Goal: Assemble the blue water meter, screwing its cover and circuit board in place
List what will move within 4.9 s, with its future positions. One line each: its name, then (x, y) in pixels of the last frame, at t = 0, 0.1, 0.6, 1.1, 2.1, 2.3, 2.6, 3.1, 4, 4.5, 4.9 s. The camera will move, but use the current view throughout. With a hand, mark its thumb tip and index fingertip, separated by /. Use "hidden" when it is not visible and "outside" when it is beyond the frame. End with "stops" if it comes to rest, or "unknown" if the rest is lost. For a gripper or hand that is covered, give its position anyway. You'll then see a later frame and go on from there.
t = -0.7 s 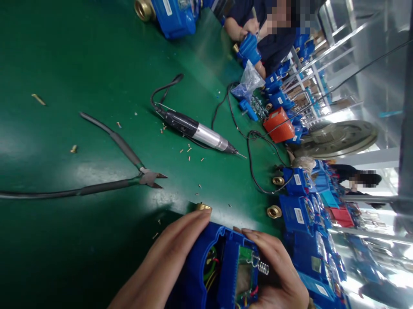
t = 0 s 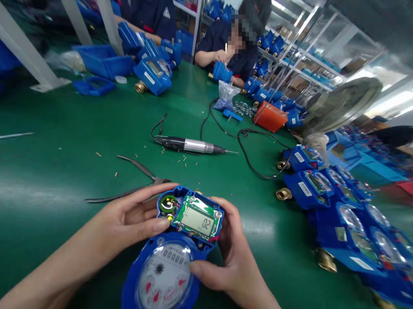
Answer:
blue water meter with open circuit board: (176, 251) (171, 256) (199, 274) (203, 276) (204, 281) (196, 285) (195, 288) (186, 282) (177, 278) (163, 276) (140, 266)
left hand: (168, 213)/(173, 186) (169, 211)/(170, 183) (226, 232)/(226, 184) (228, 232)/(225, 197) (226, 239)/(219, 198) (220, 235)/(211, 191) (222, 238)/(224, 194) (217, 239)/(217, 192) (195, 249)/(199, 190) (164, 233)/(170, 190) (146, 229)/(148, 192)
right hand: (191, 267)/(209, 200) (189, 271)/(213, 203) (203, 276)/(226, 214) (206, 265)/(232, 217) (202, 278)/(232, 223) (200, 279)/(230, 225) (192, 281)/(224, 225) (189, 277)/(220, 221) (200, 267)/(206, 207) (171, 235)/(176, 200) (148, 240)/(160, 197)

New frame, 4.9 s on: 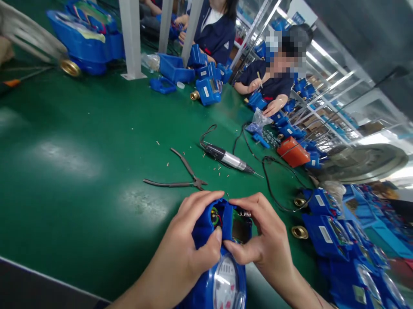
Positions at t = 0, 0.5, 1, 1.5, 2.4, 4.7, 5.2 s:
blue water meter with open circuit board: (218, 257) (224, 241) (226, 242) (236, 249) (227, 265) (243, 279) (241, 279)
left hand: (217, 226)/(222, 195) (221, 232)/(222, 197) (230, 235)/(231, 200) (230, 238)/(233, 205) (207, 240)/(210, 196) unknown
right hand: (221, 237)/(233, 203) (227, 253)/(233, 203) (242, 256)/(240, 206) (245, 266)/(248, 212) (257, 266)/(251, 204) (263, 295)/(234, 209) (263, 292)/(236, 222)

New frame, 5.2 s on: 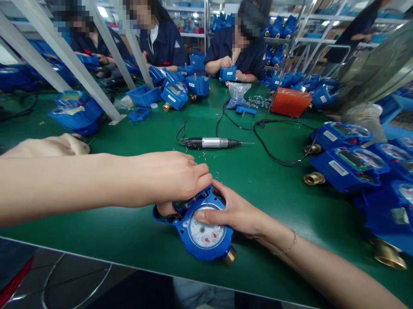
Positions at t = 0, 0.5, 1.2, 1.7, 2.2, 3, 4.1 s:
blue water meter with open circuit board: (199, 223) (198, 225) (196, 226) (195, 222) (185, 217) (173, 217) (184, 201)
left hand: (176, 198)/(199, 189) (177, 199)/(204, 190) (174, 199)/(199, 194) (173, 197)/(203, 178) (165, 211)/(163, 185) (167, 217)/(159, 193) (175, 203)/(170, 186)
right hand: (196, 221)/(194, 185) (195, 224)/(194, 185) (195, 224)/(193, 191) (197, 214)/(194, 188) (193, 209)/(190, 169) (174, 207)/(172, 175) (177, 197)/(177, 169)

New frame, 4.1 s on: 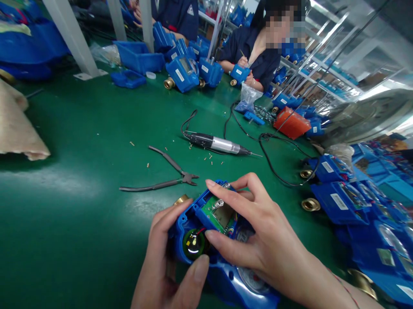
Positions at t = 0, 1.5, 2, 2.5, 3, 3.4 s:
blue water meter with open circuit board: (219, 245) (229, 261) (217, 265) (212, 255) (207, 245) (217, 248)
left hand: (202, 245)/(186, 207) (206, 251)/(191, 210) (130, 205)/(123, 164) (48, 42)/outside (51, 1)/outside (85, 149)/(109, 121)
right hand: (207, 235)/(205, 185) (218, 243)/(217, 190) (221, 270)/(201, 210) unknown

